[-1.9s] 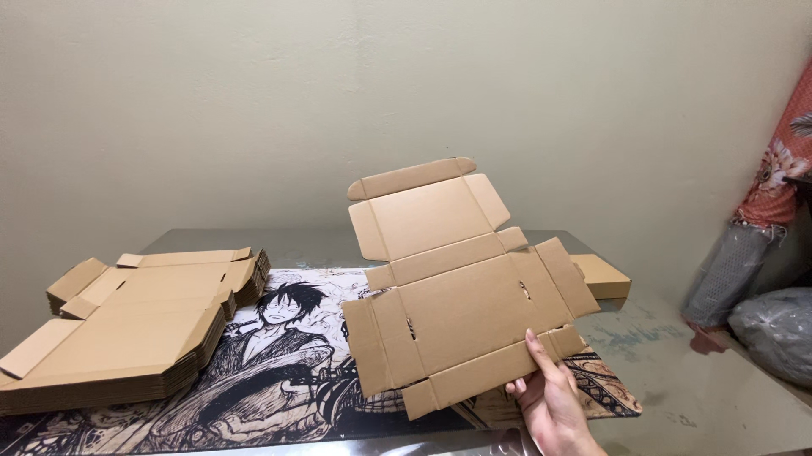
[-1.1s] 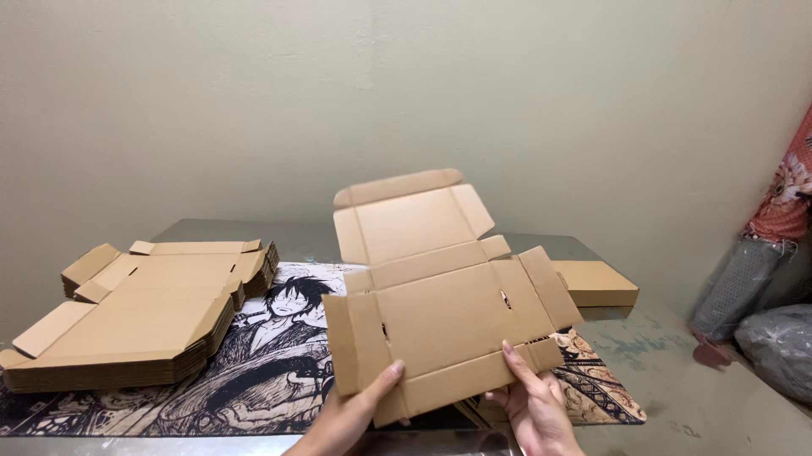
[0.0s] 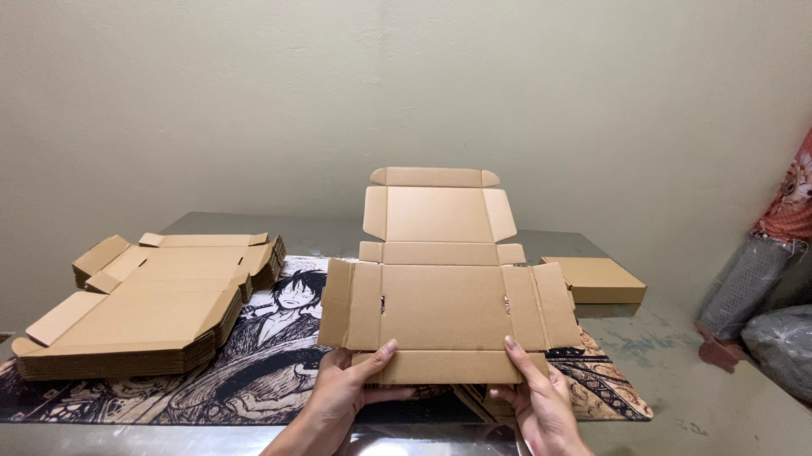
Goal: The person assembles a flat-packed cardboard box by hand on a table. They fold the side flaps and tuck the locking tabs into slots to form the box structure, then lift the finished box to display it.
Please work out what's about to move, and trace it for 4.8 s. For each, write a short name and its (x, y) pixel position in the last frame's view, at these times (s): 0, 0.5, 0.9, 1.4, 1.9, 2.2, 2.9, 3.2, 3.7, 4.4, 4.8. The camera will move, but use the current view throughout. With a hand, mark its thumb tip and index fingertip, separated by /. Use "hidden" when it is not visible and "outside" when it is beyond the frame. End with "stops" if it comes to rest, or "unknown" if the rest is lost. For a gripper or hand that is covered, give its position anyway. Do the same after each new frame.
flat brown cardboard box blank: (441, 271) (437, 266) (431, 262) stops
right hand: (509, 350)/(509, 345) (505, 353)/(506, 347) (506, 351)/(504, 352) (505, 351)/(504, 352) (503, 352)/(504, 352) (502, 353)/(503, 352) (500, 352)/(502, 364) (502, 351)/(516, 372) (499, 352)/(503, 354) stops

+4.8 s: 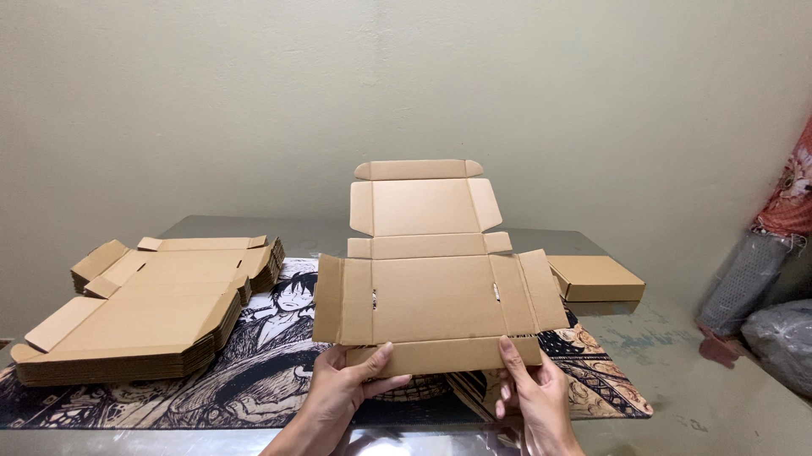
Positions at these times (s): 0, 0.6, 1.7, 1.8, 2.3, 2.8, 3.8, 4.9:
flat brown cardboard box blank: (430, 262) (434, 266) (432, 274) (433, 272) (433, 274) (447, 281) (433, 293) (405, 303)
left hand: (387, 354)/(381, 339) (387, 360)/(378, 337) (396, 366)/(382, 338) (395, 365)/(380, 337) (401, 369)/(393, 342) (388, 351)/(386, 337) (307, 307)/(358, 327) (387, 363)/(389, 349)
right hand: (503, 348)/(504, 352) (504, 346)/(503, 353) (508, 350)/(512, 363) (504, 351)/(510, 365) (504, 353)/(511, 361) (498, 357)/(500, 366) (489, 370)/(498, 397) (482, 365)/(476, 360)

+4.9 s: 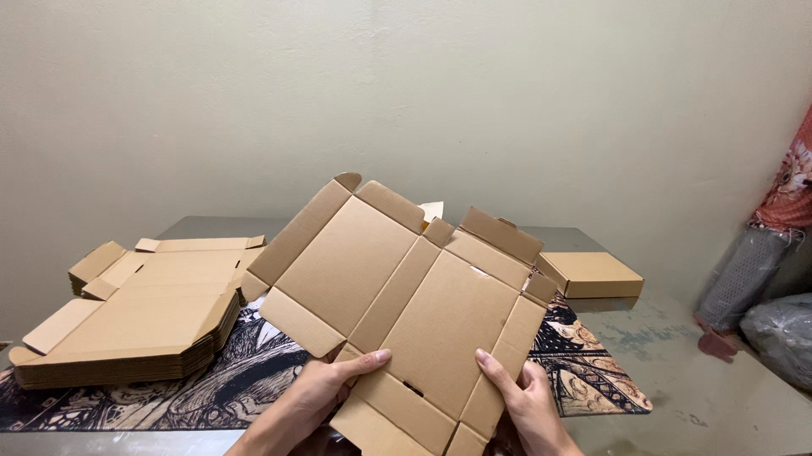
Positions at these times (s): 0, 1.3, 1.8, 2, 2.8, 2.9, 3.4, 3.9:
flat brown cardboard box blank: (403, 301) (381, 292) (365, 284) (364, 283) (377, 288) stops
left hand: (386, 361)/(388, 348) (387, 357)/(389, 349) (378, 346)/(381, 344) (378, 347)/(379, 339) (396, 354)/(401, 353) (399, 355)/(400, 352) (403, 355)/(406, 372) (405, 365)/(402, 360)
right hand: (482, 362)/(475, 357) (465, 377)/(464, 385) (473, 364)/(479, 388) (477, 362)/(481, 376) (478, 365)/(470, 361) (478, 366)/(471, 366) (476, 366)/(466, 360) (471, 368)/(472, 377)

